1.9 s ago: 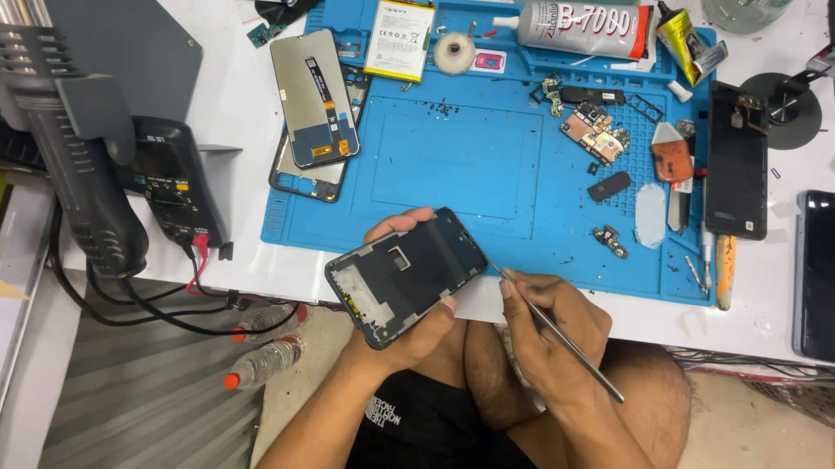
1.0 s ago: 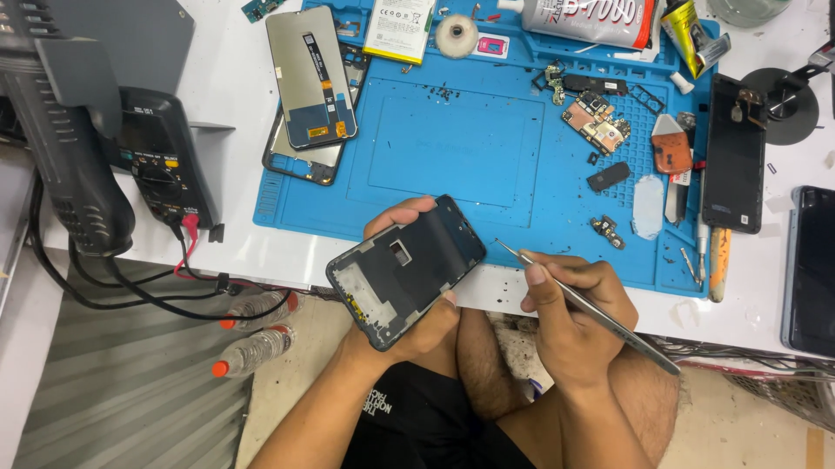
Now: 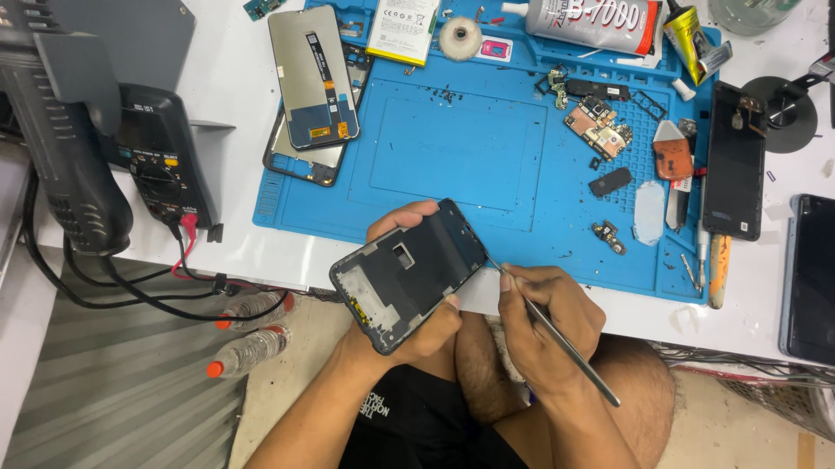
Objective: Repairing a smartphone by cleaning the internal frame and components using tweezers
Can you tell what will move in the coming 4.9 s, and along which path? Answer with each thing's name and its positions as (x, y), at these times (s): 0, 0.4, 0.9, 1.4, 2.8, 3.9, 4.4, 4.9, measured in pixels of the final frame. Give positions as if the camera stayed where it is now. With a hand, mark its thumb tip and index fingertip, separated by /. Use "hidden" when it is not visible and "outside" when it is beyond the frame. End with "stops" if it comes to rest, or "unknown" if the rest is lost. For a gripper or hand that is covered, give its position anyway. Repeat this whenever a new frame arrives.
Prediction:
long metal tweezers: (556, 334) (533, 338) (549, 325) (627, 324) (621, 344) (568, 316) stops
right hand: (510, 278)/(521, 295) (499, 283)/(512, 303) (507, 273)/(511, 280) (590, 297)/(567, 265) (565, 350)/(515, 351) (523, 276)/(526, 270) (523, 275)/(525, 277) (525, 272)/(528, 278)

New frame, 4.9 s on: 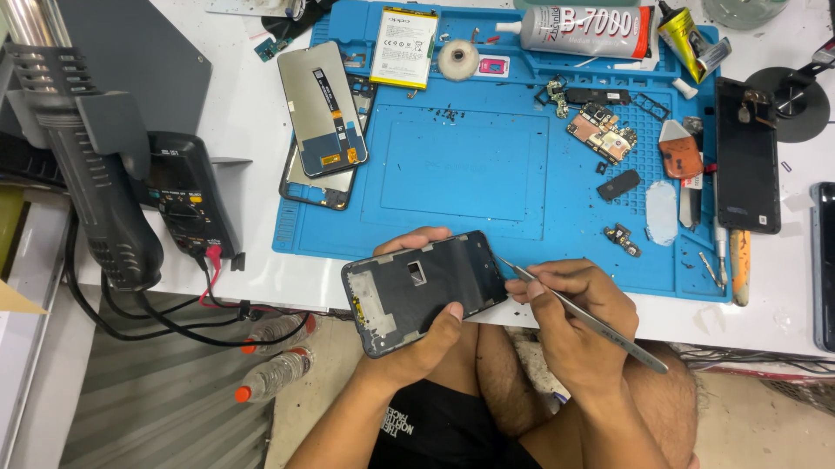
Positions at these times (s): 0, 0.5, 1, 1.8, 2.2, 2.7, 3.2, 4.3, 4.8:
long metal tweezers: (583, 315) (585, 317) (586, 316) (577, 325) (557, 313) (581, 315) (575, 320) (552, 311) (567, 319)
left hand: (453, 303)/(422, 245) (457, 306)/(422, 245) (460, 311)/(422, 243) (453, 331)/(413, 248) (454, 331)/(417, 244) (459, 333)/(416, 246) (459, 331)/(414, 244) (454, 326)/(413, 246) (452, 326)/(412, 244)
right hand: (535, 280)/(539, 285) (537, 282)/(540, 285) (536, 279)/(541, 288) (530, 285)/(534, 285) (517, 277)/(521, 279) (531, 277)/(536, 285) (529, 279)/(536, 286) (514, 272)/(516, 275) (522, 279)/(531, 288)

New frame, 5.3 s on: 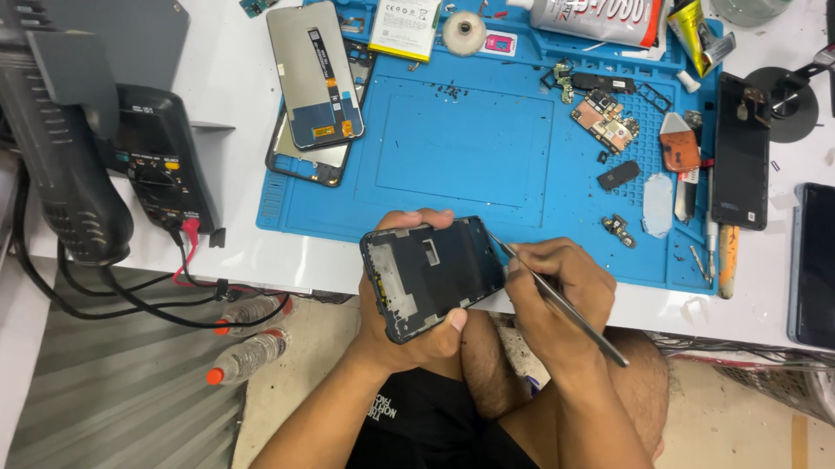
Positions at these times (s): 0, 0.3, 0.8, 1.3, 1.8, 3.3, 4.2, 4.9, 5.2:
black and grey smartphone frame: (433, 278) (435, 277) (433, 274) (426, 253) (460, 233) (435, 207) (437, 219) (441, 227) (439, 226)
long metal tweezers: (560, 301) (576, 313) (560, 308) (563, 310) (574, 328) (559, 335) (573, 313) (611, 304) (615, 298)
thin black adhesive film: (447, 271) (450, 272) (448, 269) (438, 257) (468, 245) (444, 219) (448, 232) (451, 240) (450, 239)
left hand: (458, 312)/(419, 224) (460, 311)/(420, 224) (472, 307)/(419, 218) (441, 293)/(412, 200) (465, 255)/(432, 142) (415, 177)/(420, 115) (424, 194)/(417, 120) (432, 212)/(420, 122) (428, 211)/(417, 121)
right hand: (521, 260)/(526, 270) (532, 273)/(538, 281) (522, 262)/(525, 272) (525, 271)/(527, 276) (533, 290)/(532, 291) (524, 288)/(529, 294) (523, 280)/(525, 276) (567, 273)/(567, 272) (574, 269)/(575, 265)

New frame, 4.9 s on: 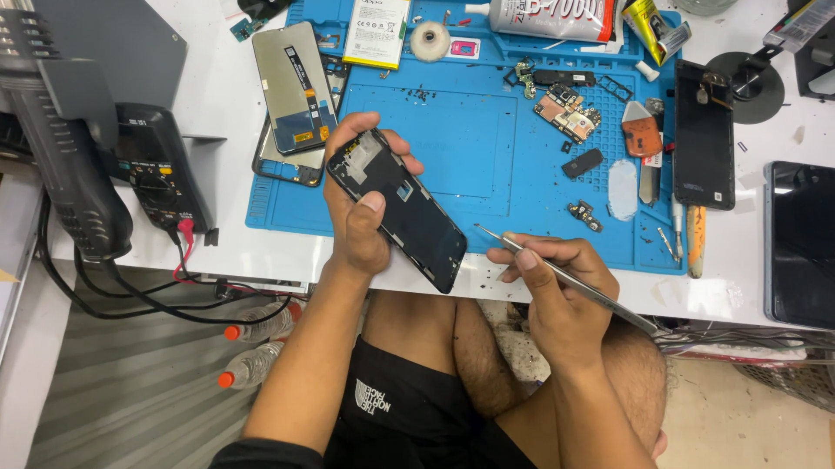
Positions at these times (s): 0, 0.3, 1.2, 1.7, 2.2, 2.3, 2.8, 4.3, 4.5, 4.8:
long metal tweezers: (570, 280) (575, 275) (627, 280) (598, 286) (566, 316) (574, 306) (565, 290) (539, 309) stops
left hand: (384, 194)/(376, 117) (382, 194)/(374, 116) (384, 194)/(376, 119) (383, 195)/(377, 118) (384, 194)/(378, 117) (384, 192)/(378, 117) (380, 176)/(389, 120) (372, 150)/(358, 112) (368, 154)/(352, 109) (385, 172)/(359, 110)
right hand: (527, 253)/(529, 253) (534, 249)/(537, 246) (578, 257)/(582, 231) (573, 284)/(537, 283) (533, 326)/(493, 342) (539, 309)/(496, 319) (500, 273)/(525, 266) (496, 267)/(500, 276) stops

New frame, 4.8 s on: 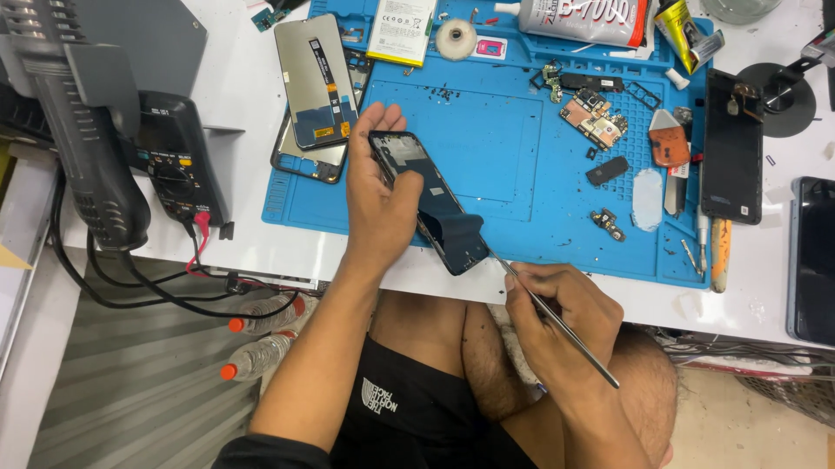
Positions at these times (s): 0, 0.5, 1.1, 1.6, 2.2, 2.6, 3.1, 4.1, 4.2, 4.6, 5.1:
black and grey smartphone frame: (428, 202) (433, 199) (440, 206) (448, 209) (445, 206) (447, 217) (418, 232) (360, 243) (353, 247) (333, 237) (371, 215)
long metal tweezers: (556, 320) (556, 319) (615, 300) (512, 239) (514, 276) (510, 296) (523, 334) (698, 399) (675, 371) hidden hidden
thin black adhesive film: (440, 212) (445, 212) (447, 216) (461, 228) (477, 270) (482, 283) (475, 310) (689, 374) (678, 352) hidden hidden
left hand: (406, 173)/(383, 108) (429, 175)/(387, 104) (426, 181)/(402, 112) (453, 194)/(420, 112) (420, 163)/(412, 111) (419, 161)/(401, 107) (379, 191)/(470, 186) (320, 226)/(404, 205) (313, 229)/(396, 206) (293, 219)/(376, 193) (307, 196)/(396, 153)
right hand: (515, 276)/(520, 283) (515, 276)/(522, 280) (589, 286)/(584, 270) (464, 251)/(487, 224) (484, 279)/(498, 300) (486, 303)/(505, 329) (482, 329)/(508, 355) (698, 380)/(693, 394) (672, 345)/(675, 358) (715, 279)/(724, 273) (718, 289)/(703, 278)

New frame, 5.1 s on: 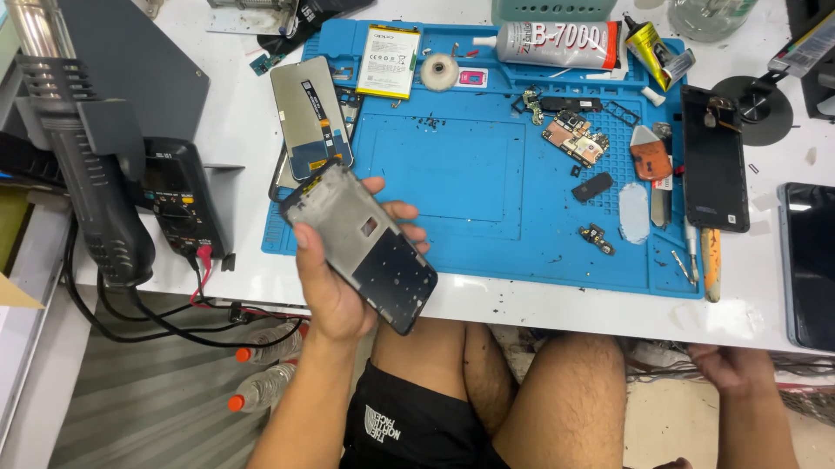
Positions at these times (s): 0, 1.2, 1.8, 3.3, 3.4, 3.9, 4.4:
black and grey smartphone frame: (359, 246) (386, 248) (392, 258) (408, 227) stops
long metal tweezers: hidden (529, 311) (524, 309) (520, 340) (523, 339) (530, 338) (535, 335)
left hand: (296, 232)/(383, 186) (350, 287)/(336, 192) (362, 307)/(346, 208) (369, 194)/(383, 146) (364, 177)/(379, 141) (377, 194)/(362, 141) (383, 192)/(367, 142)
right hand: (723, 301)/(706, 291) (495, 282)/(505, 289) (489, 283)/(504, 290) (497, 314)/(503, 323) (499, 316)/(504, 324) (503, 316)/(506, 318) (499, 312)/(509, 317)

